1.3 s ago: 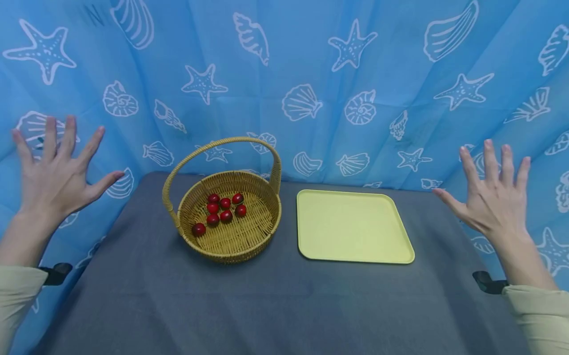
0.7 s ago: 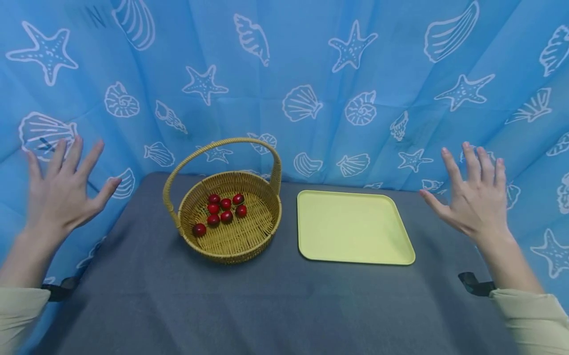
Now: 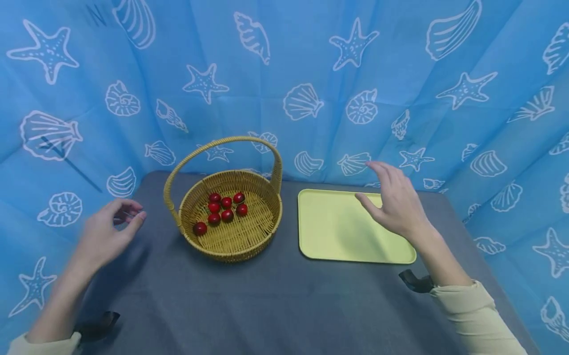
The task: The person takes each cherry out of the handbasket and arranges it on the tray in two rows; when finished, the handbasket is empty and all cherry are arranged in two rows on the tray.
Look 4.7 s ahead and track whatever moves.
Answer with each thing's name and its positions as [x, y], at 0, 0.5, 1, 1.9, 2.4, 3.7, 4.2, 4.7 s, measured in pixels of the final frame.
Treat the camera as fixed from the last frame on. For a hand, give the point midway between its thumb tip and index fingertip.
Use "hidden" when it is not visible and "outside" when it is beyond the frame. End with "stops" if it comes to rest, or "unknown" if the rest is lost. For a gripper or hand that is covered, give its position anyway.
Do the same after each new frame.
red cherry: [242, 210] [242, 210] [242, 210] [242, 210] [239, 209] [244, 195] [275, 188] [318, 185]
left hand: [148, 211] [187, 236] [199, 242] stops
right hand: [368, 180] [305, 191] [258, 195] [241, 191] [240, 208] [247, 196] [280, 191] [317, 187]

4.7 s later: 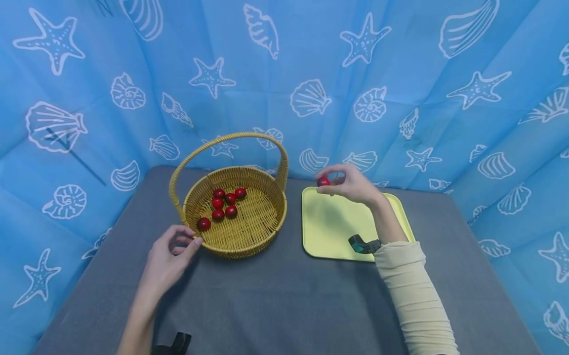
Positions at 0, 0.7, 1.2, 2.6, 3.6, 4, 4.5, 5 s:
red cherry: [324, 183] [318, 194] [318, 196] hidden [317, 197] stops
right hand: [322, 185] [322, 196] [324, 195] [258, 192] [242, 188] [242, 195] [244, 192] [245, 187]

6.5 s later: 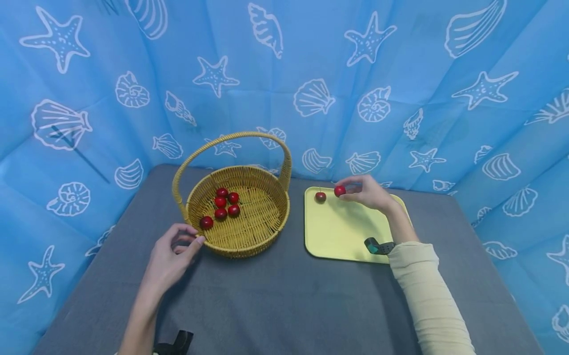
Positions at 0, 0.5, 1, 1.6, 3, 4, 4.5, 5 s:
right hand: [344, 193] [343, 198] [344, 193] [321, 184] [241, 191] [239, 208] [239, 212] [235, 213]

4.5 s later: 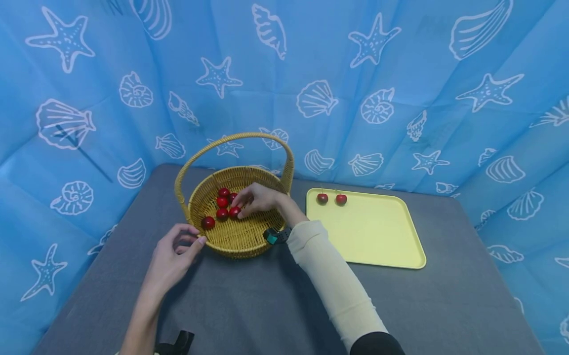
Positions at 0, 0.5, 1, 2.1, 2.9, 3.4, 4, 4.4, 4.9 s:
red cherry: [235, 212] [233, 213] [237, 206] [302, 191] [361, 196] stops
right hand: [241, 213] [237, 213] [239, 210] [307, 196] [366, 199] [363, 201] [360, 190] [333, 189] [287, 194]

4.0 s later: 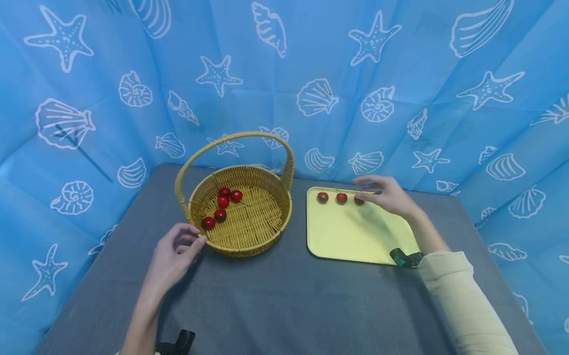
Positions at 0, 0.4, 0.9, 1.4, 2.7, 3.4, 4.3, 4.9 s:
red cherry: [236, 196] [236, 196] [236, 196] [236, 196] [236, 198] [240, 198] [277, 185] [343, 183]
right hand: [360, 189] [334, 188] [288, 193] [251, 186] [242, 198] [243, 198] [278, 191] [343, 186]

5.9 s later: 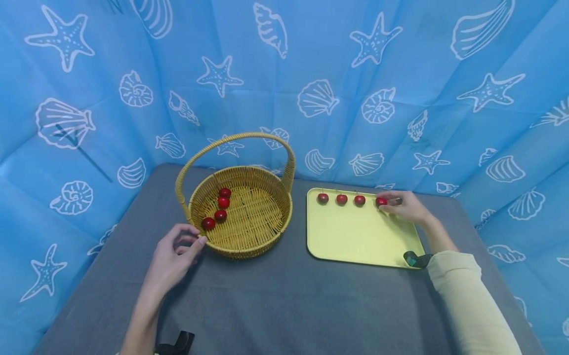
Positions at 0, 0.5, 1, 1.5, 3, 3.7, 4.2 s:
right hand: [383, 202] [384, 201] [371, 190] [334, 194] [234, 199] [226, 199] [227, 213]

